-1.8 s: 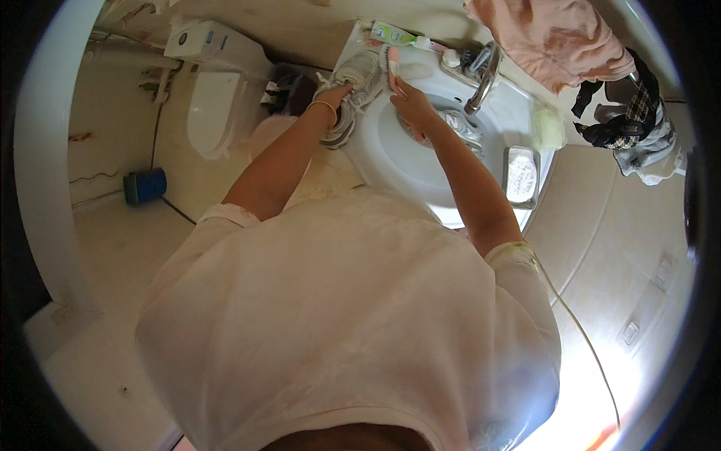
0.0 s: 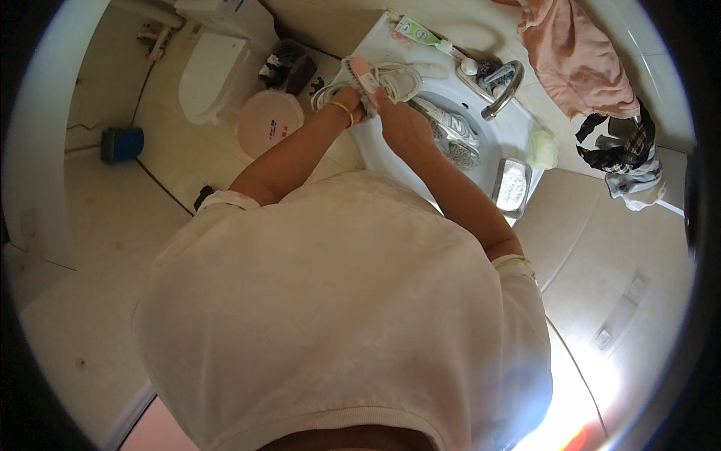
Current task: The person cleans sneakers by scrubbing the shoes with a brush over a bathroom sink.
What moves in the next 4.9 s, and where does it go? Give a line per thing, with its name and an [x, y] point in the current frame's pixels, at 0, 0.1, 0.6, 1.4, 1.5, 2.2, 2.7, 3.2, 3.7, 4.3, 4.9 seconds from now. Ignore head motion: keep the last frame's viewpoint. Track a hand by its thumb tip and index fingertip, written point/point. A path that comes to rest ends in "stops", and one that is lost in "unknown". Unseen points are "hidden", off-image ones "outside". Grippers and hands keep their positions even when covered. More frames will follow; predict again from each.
white and grey sneaker: [377, 86] [371, 92] [371, 87] [361, 90] [360, 89] [362, 96] [360, 98] [365, 94] [367, 98] [347, 85] [349, 83]
pink scrub brush: [367, 80] [421, 74] [389, 80] [519, 186] [515, 188] [423, 106] [413, 100] [369, 91] [359, 85] [393, 61] [380, 68]
left hand: [370, 88]/[373, 88] [376, 97]/[377, 96] [371, 99]/[371, 97] [337, 66]/[362, 69] [342, 76]/[357, 77] [355, 89]/[363, 88] [357, 94]/[365, 91] [362, 98]/[369, 94] [369, 118]/[372, 105] [336, 73]/[346, 74] [337, 72]/[349, 71]
right hand: [396, 104]/[396, 94] [425, 94]/[426, 86] [408, 112]/[408, 88] [516, 202]/[517, 200] [516, 204]/[515, 205] [437, 129]/[440, 116] [431, 129]/[425, 106] [397, 115]/[397, 99] [399, 111]/[392, 88] [401, 93]/[400, 77] [396, 94]/[395, 73]

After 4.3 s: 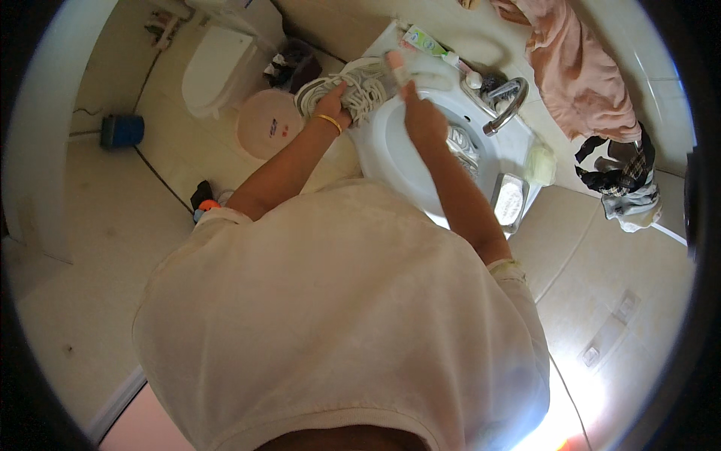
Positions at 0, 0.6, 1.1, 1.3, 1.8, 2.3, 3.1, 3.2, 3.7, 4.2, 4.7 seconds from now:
white and grey sneaker: [351, 91] [353, 89] [352, 84] [351, 86] [354, 84] [359, 84] [353, 90] [356, 89] [358, 89] [355, 90] [363, 100]
pink scrub brush: [399, 71] [385, 77] [403, 55] [366, 88] [394, 86] [406, 59] [399, 94] [400, 93] [396, 60] [380, 76] [407, 82]
left hand: [342, 79]/[351, 81] [342, 78]/[355, 78] [341, 75]/[353, 74] [338, 69]/[353, 71] [354, 65]/[362, 74] [358, 77]/[361, 84] [356, 81]/[354, 90] [362, 81]/[357, 90] [359, 78]/[361, 87] [353, 77]/[357, 86] [362, 84]/[366, 90]
right hand: [404, 103]/[405, 87] [399, 104]/[400, 83] [408, 83]/[410, 65] [390, 105]/[389, 87] [404, 112]/[407, 97] [409, 89]/[415, 76] [414, 114]/[416, 98] [414, 118]/[417, 104] [403, 90]/[408, 71] [392, 104]/[394, 91] [418, 105]/[419, 93]

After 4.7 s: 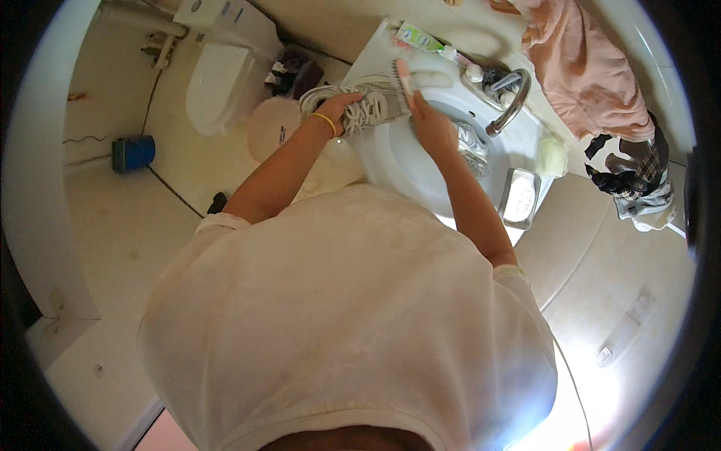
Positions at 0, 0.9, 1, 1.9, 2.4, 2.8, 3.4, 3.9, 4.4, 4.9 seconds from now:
pink scrub brush: [404, 82] [409, 105] [410, 103] [378, 94] [362, 102] [362, 103] [419, 83] [369, 90] [372, 93] [424, 74]
left hand: [358, 89]/[363, 95] [361, 111]/[367, 113] [364, 116]/[367, 118] [364, 122]/[366, 124] [365, 113]/[371, 115] [364, 111]/[369, 111] [355, 87]/[369, 84] [343, 75]/[365, 74] [344, 73]/[374, 72] [342, 74]/[371, 75]
right hand: [417, 106]/[418, 92] [427, 133]/[421, 109] [428, 133]/[421, 111] [408, 115]/[401, 95] [410, 128]/[400, 105] [399, 131]/[398, 107] [423, 116]/[425, 99] [387, 118]/[390, 108] [394, 116]/[396, 102] [430, 101]/[434, 84]

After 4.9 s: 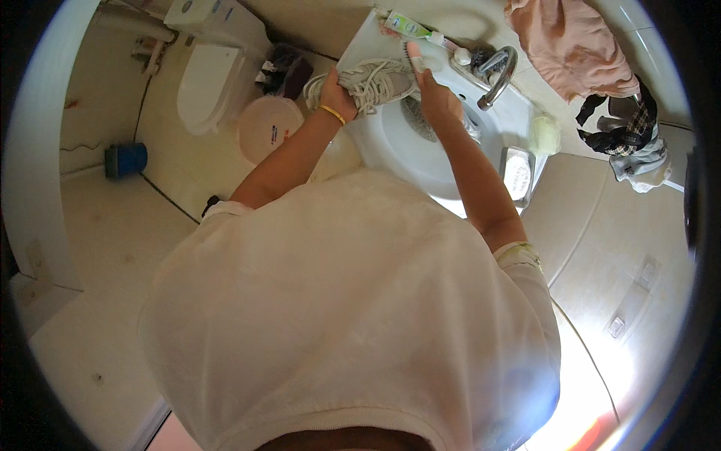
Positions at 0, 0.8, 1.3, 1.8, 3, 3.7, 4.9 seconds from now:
pink scrub brush: [416, 61] [427, 59] [417, 50] [385, 62] [403, 61] [379, 104] [372, 61]
left hand: [336, 62]/[365, 63] [344, 51]/[359, 54] [350, 68]/[356, 71] [341, 68]/[348, 69] [348, 68]/[357, 68] [360, 68]/[354, 76] [351, 67]/[361, 68]
right hand: [423, 86]/[426, 70] [424, 83]/[427, 67] [423, 80]/[425, 67] [398, 98]/[399, 82] [408, 96]/[407, 72] [392, 131]/[393, 111] [390, 92]/[388, 71]

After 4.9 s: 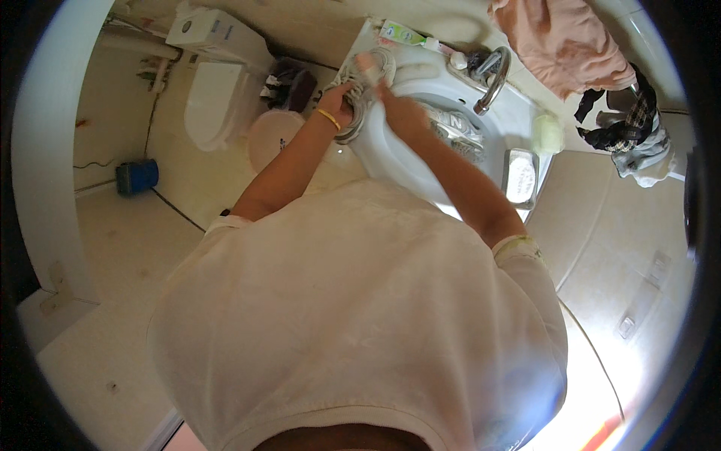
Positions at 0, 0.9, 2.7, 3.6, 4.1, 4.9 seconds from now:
white and grey sneaker: [359, 91] [361, 89] [365, 113] [412, 149] [409, 145] [419, 136]
pink scrub brush: [371, 72] [359, 80] [403, 108] [424, 134] [531, 187] [476, 187]
left hand: [351, 79]/[361, 79] [342, 77]/[356, 71] [377, 127]/[375, 121] [427, 170]/[427, 153] [419, 146]/[397, 135] [422, 133]/[408, 130]
right hand: [390, 103]/[387, 81] [382, 101]/[378, 82] [426, 140]/[423, 118] [440, 165]/[442, 143] [530, 203]/[534, 198] [486, 203]/[476, 208]

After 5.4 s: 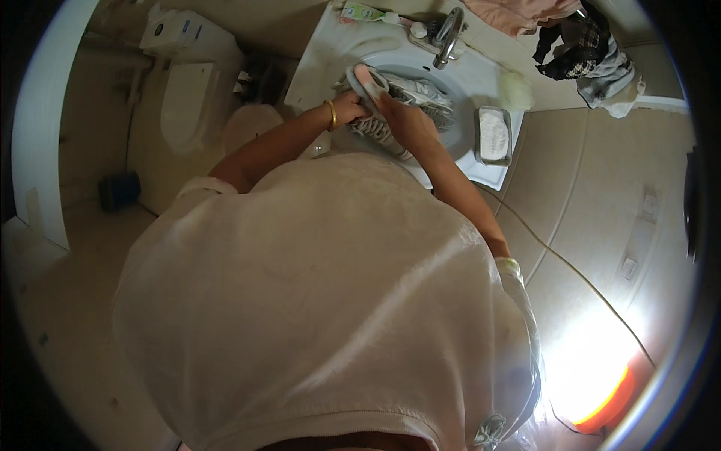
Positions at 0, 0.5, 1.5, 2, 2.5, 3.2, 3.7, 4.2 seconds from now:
white and grey sneaker: [373, 117] [372, 121] [377, 116] [378, 111] [372, 78] [363, 56] [355, 55] [350, 47]
pink scrub brush: [370, 87] [359, 84] [376, 90] [398, 100] [378, 51] [369, 61] [378, 55] [365, 34]
left hand: [370, 111]/[371, 108] [366, 120]/[370, 107] [350, 87]/[363, 90] [346, 86]/[355, 89] [349, 53]/[362, 54] [342, 30]/[358, 32] [332, 29]/[346, 30] [328, 20]/[344, 27]
right hand: [381, 107]/[384, 96] [386, 104]/[388, 92] [397, 109]/[394, 93] [416, 117]/[412, 102] [392, 80]/[393, 66] [382, 91]/[388, 75] [384, 87]/[392, 69] [371, 66]/[380, 46]

